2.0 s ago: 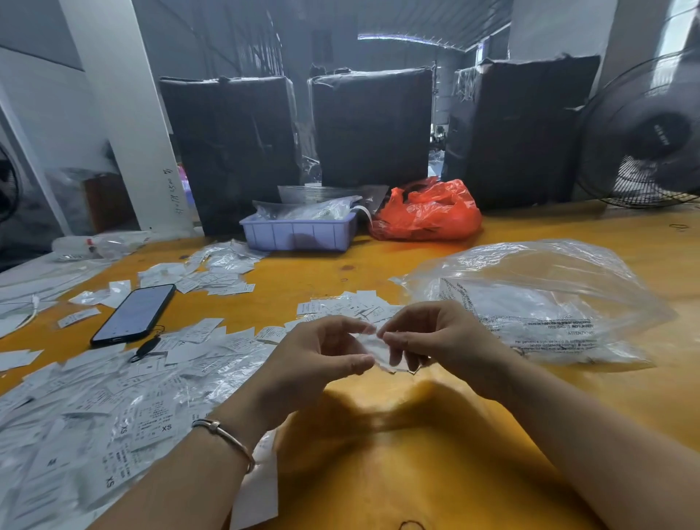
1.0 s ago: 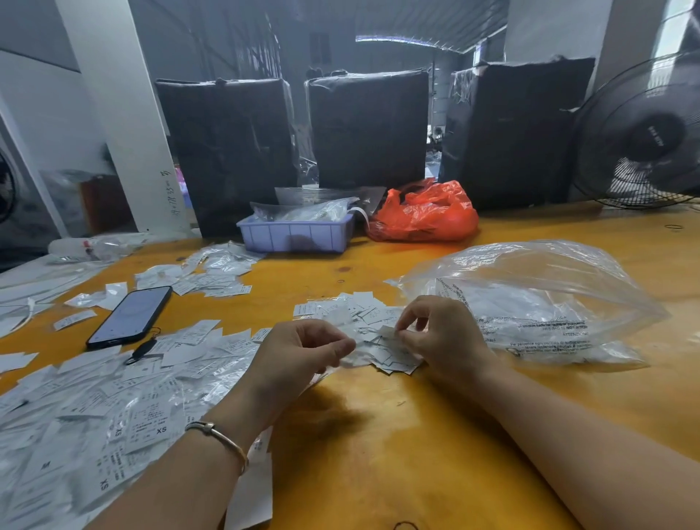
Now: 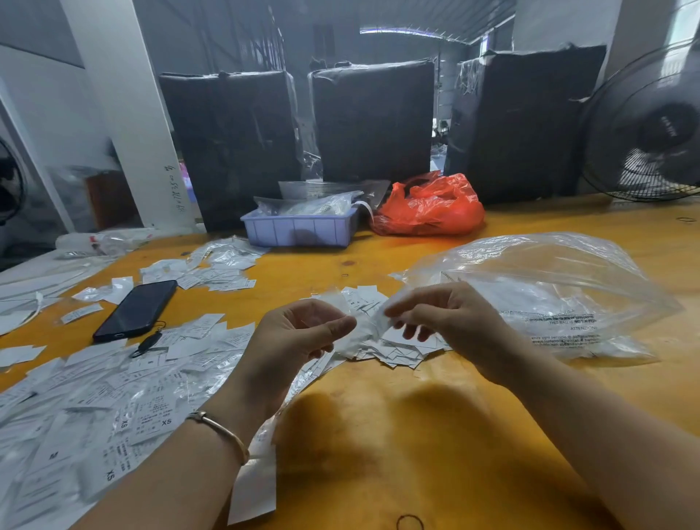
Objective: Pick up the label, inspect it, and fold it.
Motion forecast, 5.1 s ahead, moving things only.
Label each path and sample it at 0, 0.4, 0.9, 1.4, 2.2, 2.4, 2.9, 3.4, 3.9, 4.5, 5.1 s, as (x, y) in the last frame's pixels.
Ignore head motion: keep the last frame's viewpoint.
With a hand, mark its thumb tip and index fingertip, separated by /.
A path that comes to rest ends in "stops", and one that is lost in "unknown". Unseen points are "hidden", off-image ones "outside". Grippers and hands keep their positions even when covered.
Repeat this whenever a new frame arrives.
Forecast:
white size M label: (387, 313) (380, 317) (397, 288) (399, 284) (386, 301) (386, 305) (390, 332) (375, 342) (365, 364) (341, 358) hidden
small clear plastic sleeve: (337, 309) (371, 333) (373, 339) (372, 339) (373, 337) (375, 338) (380, 344) (372, 352) (363, 368) (341, 361) hidden
left hand: (357, 327)/(349, 328) (370, 352)/(365, 347) (366, 346)/(364, 352) (370, 346)/(363, 349) (377, 348)/(366, 347) (376, 347)/(369, 343) (377, 344)/(373, 350) (376, 346)/(372, 349) (376, 348)/(371, 349) (350, 329)/(351, 325) (265, 327)/(269, 339)
right hand: (404, 313)/(386, 314) (379, 327)/(378, 330) (401, 303)/(403, 258) (407, 288)/(406, 287) (397, 296)/(404, 296) (399, 293)/(403, 298) (398, 320)/(399, 322) (390, 314)/(385, 307) (385, 331)/(375, 324) (424, 307)/(409, 308) (491, 305)/(501, 295)

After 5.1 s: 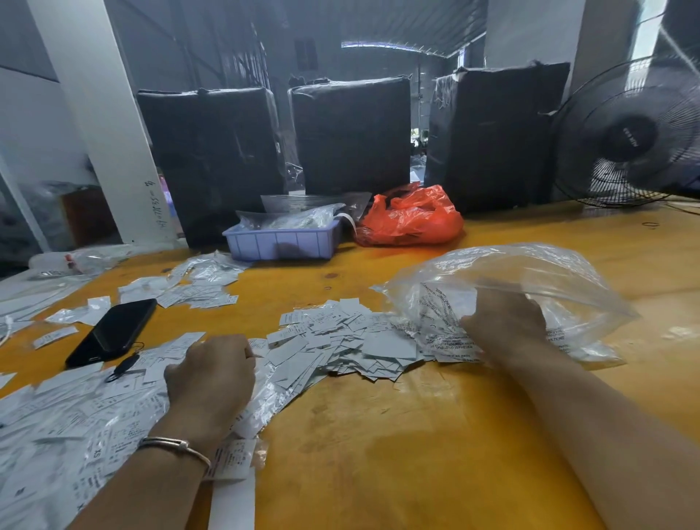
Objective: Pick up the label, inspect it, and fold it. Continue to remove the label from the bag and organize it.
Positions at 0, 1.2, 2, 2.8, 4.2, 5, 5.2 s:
white size M label: hidden hidden hidden hidden (372, 309) (356, 313) (351, 318)
small clear plastic sleeve: hidden (348, 352) (288, 320) (306, 331) (340, 356) stops
pile of loose white labels: (345, 341) (345, 341) (308, 330) (338, 371) (365, 372) stops
left hand: (245, 345)/(249, 357) (335, 360)/(339, 349) (287, 321)/(287, 327) (309, 334)/(306, 342) (346, 375)/(338, 374) (348, 364)/(335, 361) (351, 365)/(338, 363)
right hand: (468, 315)/(477, 305) (359, 344)/(356, 339) (310, 364)/(309, 323) (345, 352)/(335, 311) (381, 312)/(388, 301) (359, 308)/(367, 294) (357, 312)/(364, 301)

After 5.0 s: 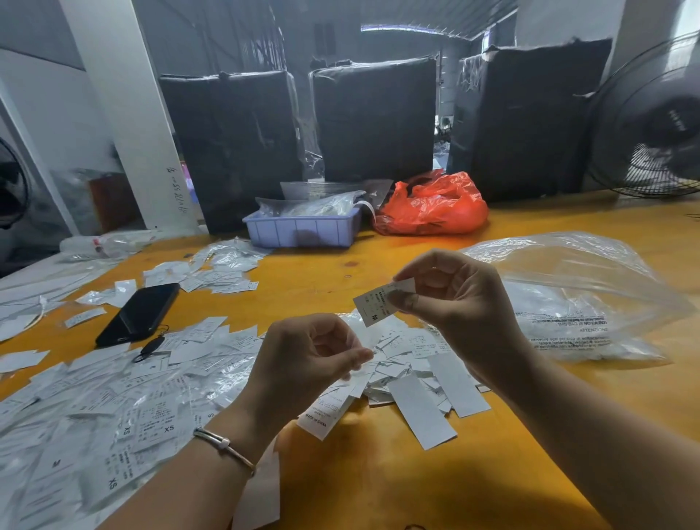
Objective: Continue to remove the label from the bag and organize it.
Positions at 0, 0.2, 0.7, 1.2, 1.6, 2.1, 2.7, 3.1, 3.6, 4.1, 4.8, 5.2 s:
white size M label: (384, 302) (378, 306) (380, 335) (370, 330) (365, 345) (351, 357) hidden hidden hidden hidden hidden hidden
small clear plastic sleeve: (364, 344) (367, 344) (370, 350) (364, 349) (362, 352) (350, 361) hidden hidden hidden hidden hidden hidden
white size L label: (421, 411) (421, 411) (421, 411) (421, 411) (421, 411) (421, 411) (421, 411) (420, 412) (395, 347) (366, 339) (370, 348) (366, 345)
left hand: (374, 354)/(360, 350) (377, 355)/(362, 352) (377, 356)/(368, 354) (367, 345)/(369, 345) (367, 347)/(369, 346) (361, 341)/(361, 342) (260, 338)/(271, 336) (337, 344)/(355, 339) (363, 337)/(384, 315) (360, 353)/(359, 302) (361, 354)/(365, 354) (360, 354)/(361, 353)
right hand: (387, 296)/(396, 282) (384, 300)/(393, 289) (391, 320)/(387, 317) (384, 309)/(377, 301) (379, 321)/(367, 314) (370, 331)/(362, 324) (432, 315)/(426, 325) (412, 417)/(400, 371) (404, 346)/(393, 344) (456, 304)/(436, 312) (505, 304)/(503, 303) (492, 273)/(486, 286)

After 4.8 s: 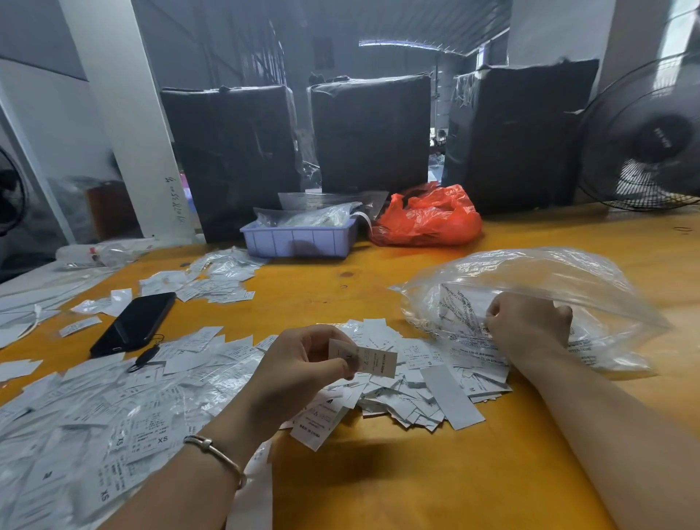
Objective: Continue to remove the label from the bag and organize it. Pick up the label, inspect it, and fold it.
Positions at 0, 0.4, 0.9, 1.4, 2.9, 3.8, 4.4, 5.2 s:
white size L label: (363, 358) (360, 356) (354, 326) (365, 333) (410, 296) (405, 315) (404, 367) (409, 304)
small clear plastic sleeve: hidden hidden (384, 335) (376, 346) (351, 333) (355, 336) (359, 346) (367, 344)
left hand: (355, 364)/(359, 364) (354, 365)/(355, 364) (347, 340)/(347, 337) (354, 345)/(359, 344) (350, 344)/(361, 344) (358, 346)/(355, 347) (376, 376)/(357, 372) (371, 364)/(363, 363)
right hand: (497, 315)/(495, 314) (483, 285)/(478, 298) (385, 333)/(376, 320) (377, 350)/(387, 322) (404, 309)/(406, 284) (400, 307)/(403, 312) (363, 341)/(362, 345) (393, 306)/(400, 275)

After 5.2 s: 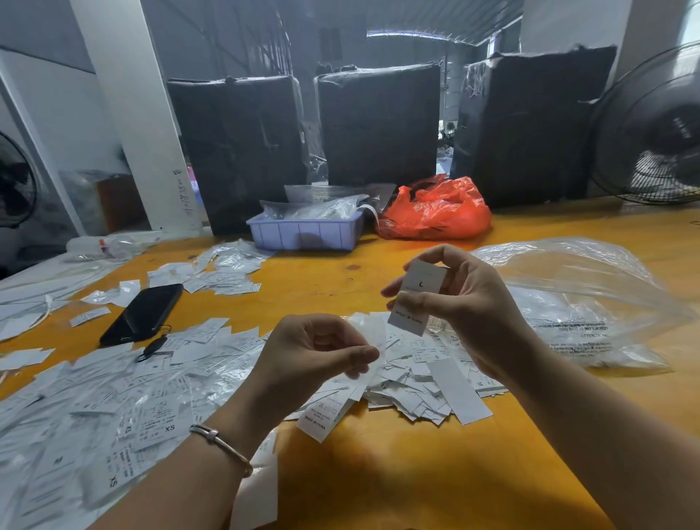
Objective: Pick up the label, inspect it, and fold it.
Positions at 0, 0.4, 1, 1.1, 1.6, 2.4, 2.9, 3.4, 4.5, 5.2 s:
white size L label: (417, 296) (398, 286) (395, 303) (399, 303) (397, 300) (386, 327) (368, 340) (362, 356) hidden hidden
small clear plastic sleeve: (373, 337) (382, 347) (385, 350) (387, 351) (385, 343) (379, 354) (365, 355) (361, 362) hidden hidden
left hand: (378, 357)/(369, 356) (390, 372)/(383, 368) (385, 361)/(387, 361) (386, 359)/(386, 363) (384, 343)/(390, 356) (381, 349)/(377, 360) (374, 340)/(378, 340) (371, 342)/(377, 338) (271, 346)/(286, 351) (329, 331)/(343, 325)
right hand: (400, 299)/(408, 267) (400, 293)/(388, 256) (402, 313)/(378, 275) (408, 311)/(380, 276) (400, 307)/(389, 281) (384, 304)/(384, 306) (377, 314)/(380, 312) (376, 318)/(376, 320) (489, 311)/(505, 309) (450, 308)/(448, 296)

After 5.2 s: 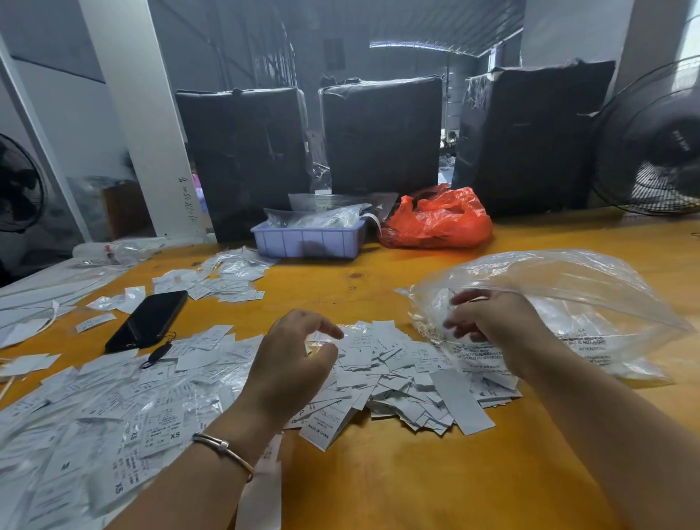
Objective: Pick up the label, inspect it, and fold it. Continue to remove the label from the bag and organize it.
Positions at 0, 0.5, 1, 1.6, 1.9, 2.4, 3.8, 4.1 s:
white size L label: (462, 401) (462, 401) (462, 408) (430, 335) (407, 311) (407, 283) (396, 305) (399, 309)
small clear plastic sleeve: (440, 315) (379, 351) (354, 339) (357, 337) (363, 338) (372, 339) (368, 336) (375, 340)
left hand: (333, 340)/(346, 334) (363, 354)/(365, 355) (354, 354)/(346, 340) (363, 346)/(366, 344) (361, 347)/(372, 341) (370, 347)/(368, 341) (370, 344)/(360, 345) (376, 349)/(375, 353)
right hand: (452, 319)/(449, 306) (394, 343)/(399, 335) (438, 392)/(458, 393) (425, 313)/(439, 322) (415, 311)/(425, 297) (410, 291)/(422, 225) (402, 304)/(390, 263) (412, 309)/(395, 281)

